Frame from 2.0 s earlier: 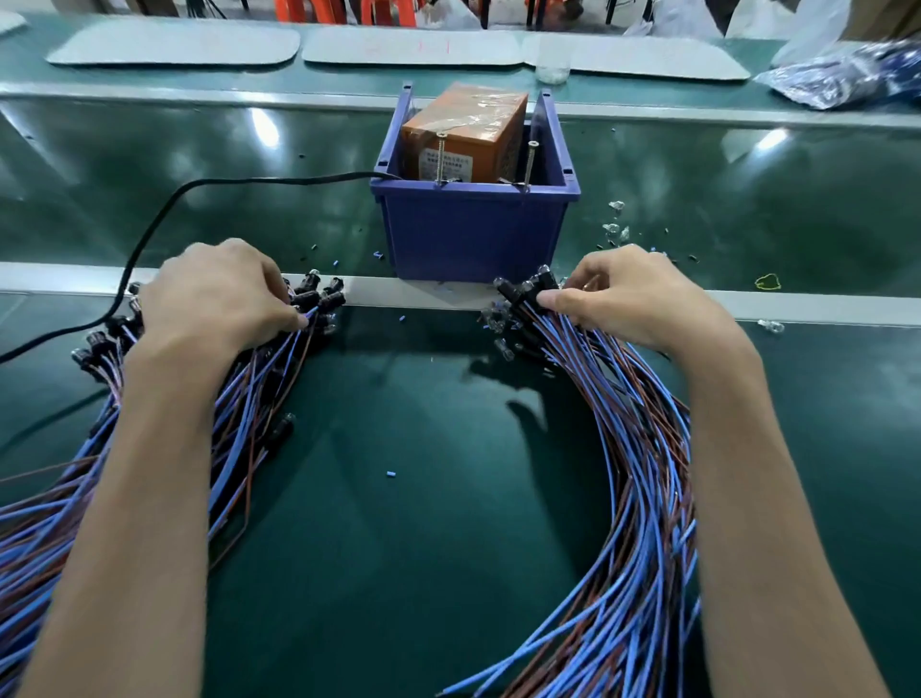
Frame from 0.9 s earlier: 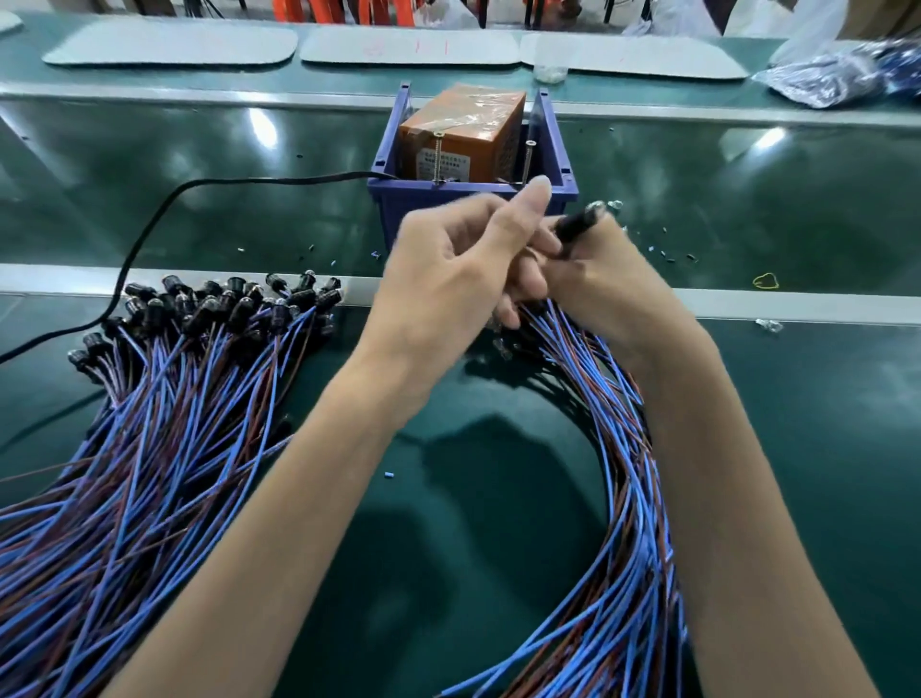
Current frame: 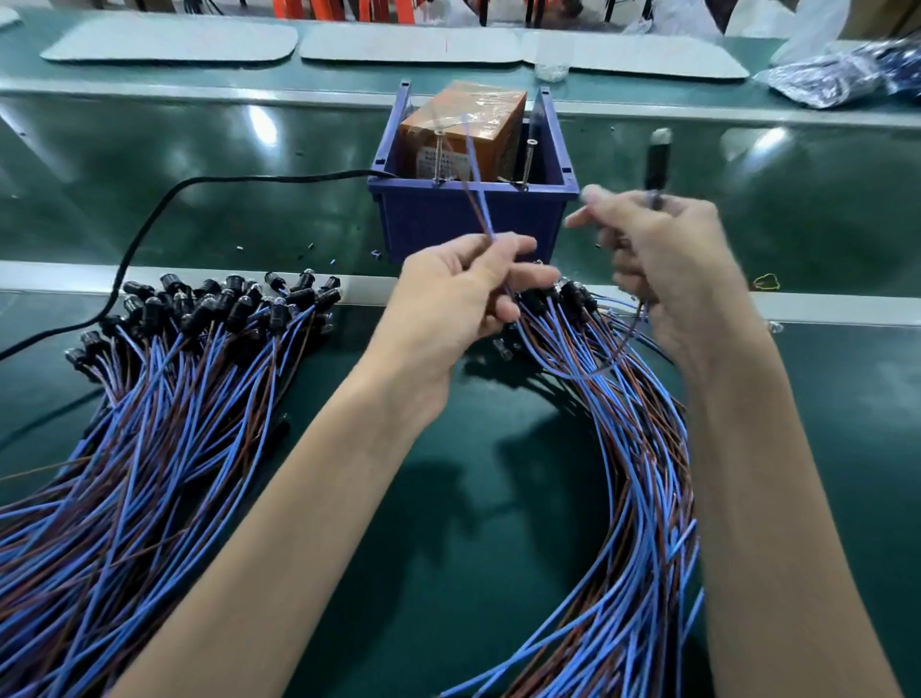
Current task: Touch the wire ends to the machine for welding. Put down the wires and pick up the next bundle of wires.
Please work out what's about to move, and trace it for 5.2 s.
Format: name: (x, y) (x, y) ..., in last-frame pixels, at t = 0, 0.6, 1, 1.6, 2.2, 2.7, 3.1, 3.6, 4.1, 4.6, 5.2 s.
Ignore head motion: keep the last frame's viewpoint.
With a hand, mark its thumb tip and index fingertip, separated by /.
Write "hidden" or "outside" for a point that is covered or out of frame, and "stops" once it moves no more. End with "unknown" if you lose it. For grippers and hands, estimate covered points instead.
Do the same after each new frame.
small bulb with blue and brown wires: (564, 374) (552, 396) (530, 355) (528, 339) (531, 345) (532, 347) (534, 351) (533, 352) (549, 390) (529, 353) (566, 353)
left hand: (510, 238)/(530, 250) (519, 268)/(517, 288) (436, 226)/(414, 200) (399, 229)/(409, 211) (407, 234)/(421, 214) (413, 236)/(426, 217) (418, 232)/(433, 218) (422, 234)/(437, 218) (465, 237)/(456, 194) (426, 301)/(324, 170) (557, 348)/(547, 392)
right hand: (585, 192)/(573, 223) (518, 239)/(525, 252) (571, 222)/(553, 207) (577, 216)/(554, 202) (572, 217)/(549, 206) (572, 217)/(547, 208) (569, 217)/(562, 217) (569, 217)/(561, 218) (520, 232)/(494, 246) (621, 165)/(568, 247) (609, 191)/(597, 196)

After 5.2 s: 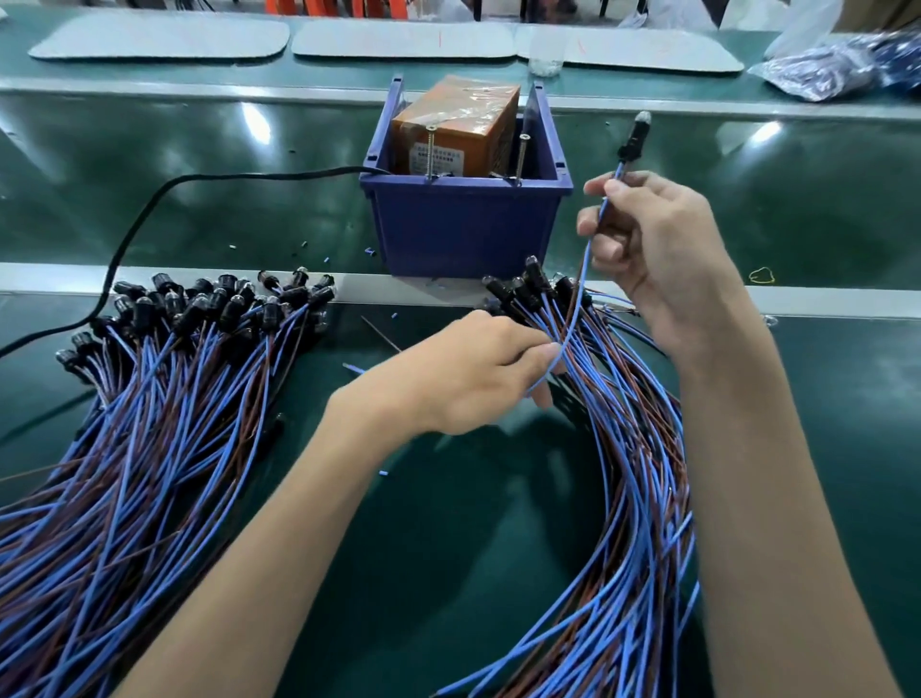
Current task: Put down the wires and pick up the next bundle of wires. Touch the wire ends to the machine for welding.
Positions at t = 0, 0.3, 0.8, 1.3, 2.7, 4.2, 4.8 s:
small bulb with blue and brown wires: (561, 350) (608, 366) (599, 457) (602, 452) hidden hidden hidden
small bulb with blue and brown wires: hidden hidden hidden hidden (432, 350) (611, 397) (564, 388)
left hand: (552, 344)/(542, 389) (603, 403)/(587, 425) (627, 541)/(557, 553) (389, 322)/(337, 300) (502, 275)/(560, 297) (605, 332)/(616, 352) (512, 250)/(519, 265)
right hand: (602, 186)/(591, 191) (560, 234)/(553, 241) (536, 352)/(546, 343) (533, 343)/(554, 321) (549, 177)/(565, 187) (523, 245)/(519, 263) (498, 251)/(500, 249)

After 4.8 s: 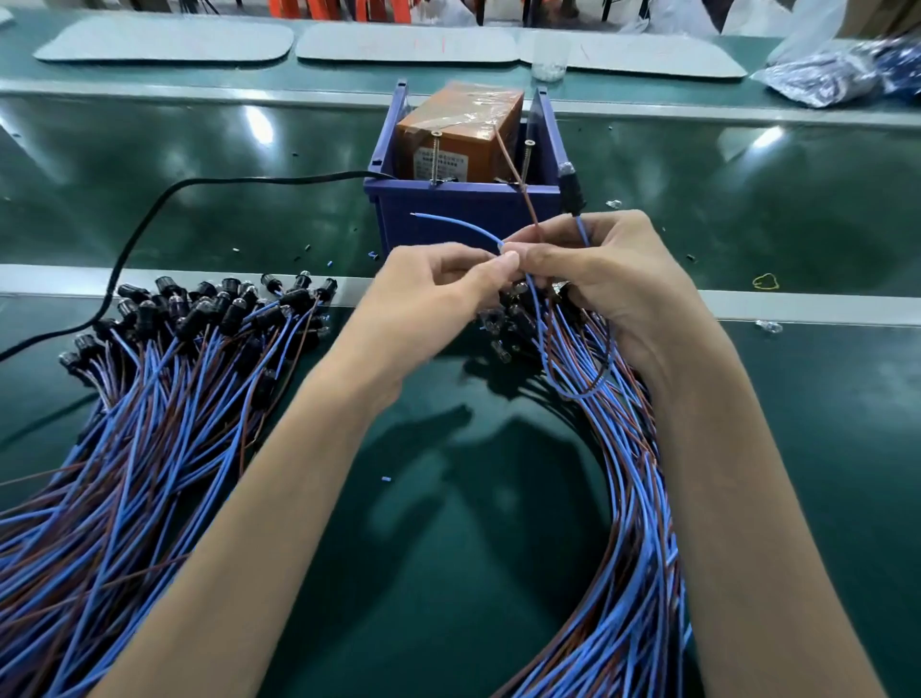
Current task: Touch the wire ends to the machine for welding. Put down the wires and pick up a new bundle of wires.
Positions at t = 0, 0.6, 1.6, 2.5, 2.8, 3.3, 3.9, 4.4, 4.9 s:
small bulb with blue and brown wires: (568, 394) (533, 371) (519, 347) (526, 363) (526, 363) (528, 364) (529, 392) (542, 415) (613, 439)
left hand: (517, 255)/(524, 270) (436, 252)/(427, 171) (384, 242)/(401, 192) (408, 254)/(427, 209) (410, 253)/(425, 210) (412, 253)/(424, 210) (495, 260)/(443, 175) (463, 334)/(443, 359) (557, 546)/(526, 542)
right hand: (503, 256)/(505, 254) (540, 236)/(522, 201) (581, 208)/(563, 194) (564, 217)/(552, 207) (562, 216)/(551, 207) (563, 218)/(552, 209) (518, 208)/(494, 262) (587, 176)/(556, 245) (545, 276)/(551, 284)

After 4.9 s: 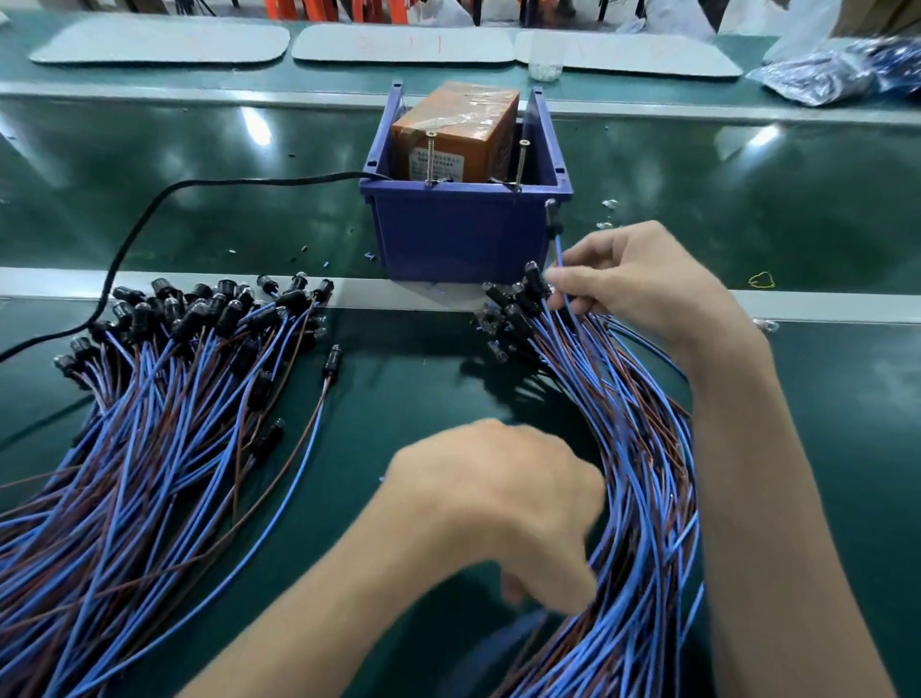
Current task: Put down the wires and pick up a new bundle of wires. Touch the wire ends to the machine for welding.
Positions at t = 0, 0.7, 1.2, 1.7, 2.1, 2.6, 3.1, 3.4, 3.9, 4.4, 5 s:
small bulb with blue and brown wires: (273, 515) (275, 510) (379, 411) (429, 373) (525, 267) (596, 341) (572, 397) (559, 390) (546, 386) (536, 370) (523, 338)
left hand: (555, 546)/(524, 543) (360, 366)/(291, 370) (459, 272)/(452, 277) (478, 212)/(502, 205) (492, 253)/(547, 281) (506, 230)/(547, 238) (555, 292)/(552, 301) (540, 287)/(515, 301) (533, 283)/(515, 295) (487, 251)/(492, 260) (382, 228)/(420, 195)
right hand: (541, 276)/(548, 284) (533, 319)/(569, 319) (446, 275)/(460, 328) (514, 205)/(498, 247) (675, 121)/(640, 164) (610, 176)/(596, 198) (515, 245)/(525, 255) (506, 243)/(520, 246) (512, 240)/(518, 253) (525, 223)/(538, 226) (575, 210)/(560, 191)

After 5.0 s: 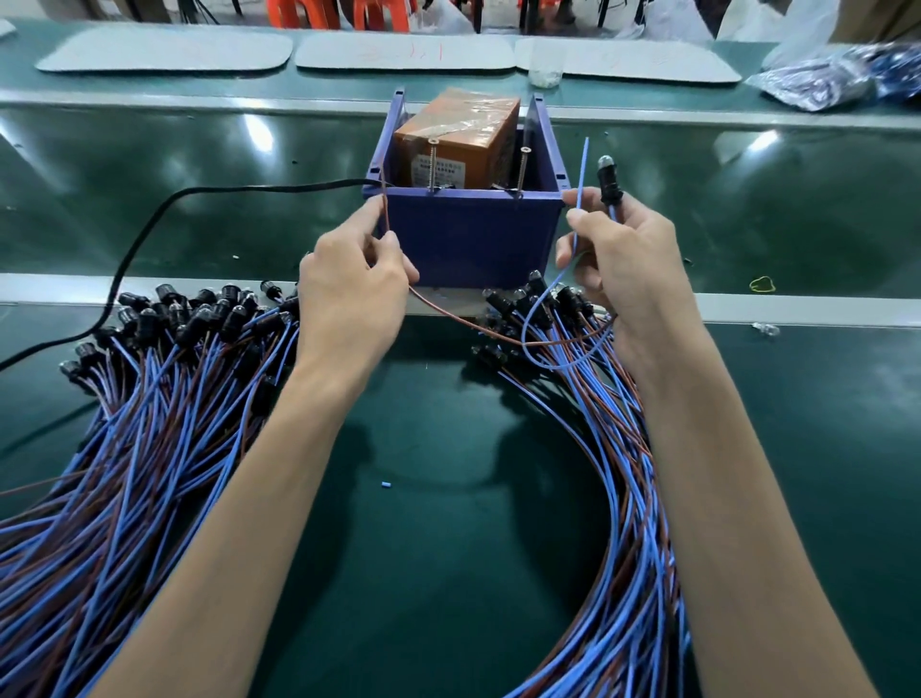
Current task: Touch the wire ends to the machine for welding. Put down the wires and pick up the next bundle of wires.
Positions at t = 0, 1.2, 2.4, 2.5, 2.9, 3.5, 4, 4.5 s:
small bulb with blue and brown wires: (525, 343) (530, 359) (536, 380) (554, 401) (544, 407) (602, 452) (603, 482) (597, 490)
left hand: (385, 234)/(422, 201) (402, 243)/(418, 204) (435, 239)/(438, 168) (459, 252)/(471, 159) (481, 310)/(477, 303) (591, 618)/(558, 612) (586, 532)/(516, 525) (306, 357)/(272, 356)
right hand: (575, 216)/(561, 197) (563, 218)/(558, 218) (548, 227)/(526, 222) (532, 229)/(508, 231) (575, 182)/(525, 227) (535, 307)/(562, 319) (539, 348)/(569, 342) (533, 307)/(564, 319)

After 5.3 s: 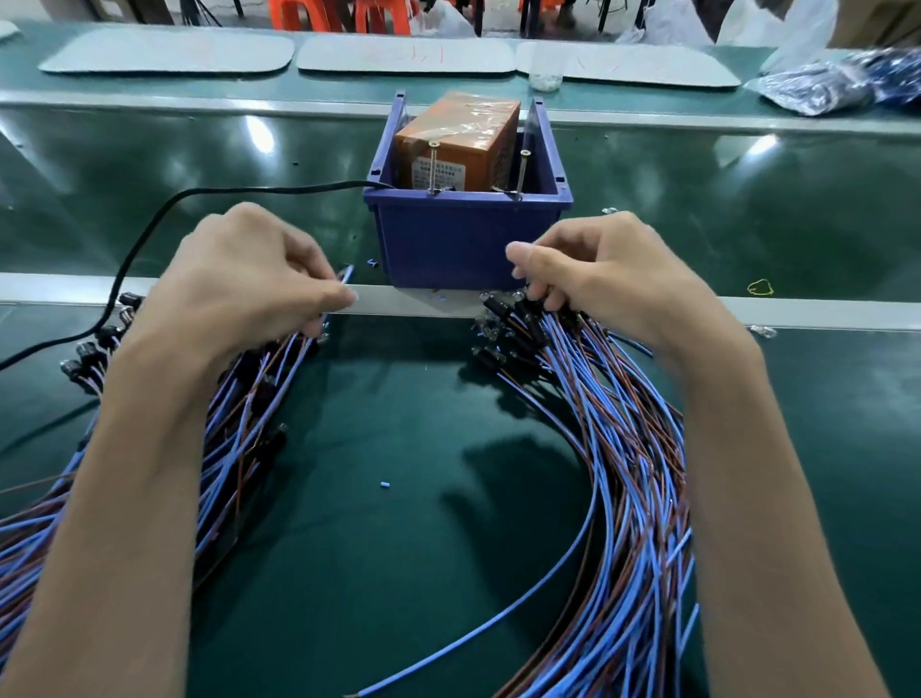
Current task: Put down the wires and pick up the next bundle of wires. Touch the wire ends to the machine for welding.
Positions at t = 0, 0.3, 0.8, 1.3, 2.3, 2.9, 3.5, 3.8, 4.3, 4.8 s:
small bulb with blue and brown wires: (276, 403) (377, 406) (455, 381) (504, 327) (578, 296) (561, 359) (552, 377) (549, 357) (551, 302) (564, 313)
left hand: (356, 286)/(341, 298) (483, 290)/(459, 309) (427, 257)/(415, 285) (516, 310)/(526, 344) (432, 230)/(469, 209) (531, 249)/(550, 254) (529, 272)/(523, 276) (474, 237)/(467, 218) (395, 229)/(409, 179) (402, 265)/(424, 218)
right hand: (506, 241)/(515, 278) (451, 235)/(447, 320) (490, 255)/(480, 266) (486, 244)/(481, 262) (640, 138)/(693, 210) (547, 178)/(534, 202) (515, 220)/(525, 231) (545, 203)/(558, 213) (579, 206)/(569, 176) (585, 211)/(569, 193)

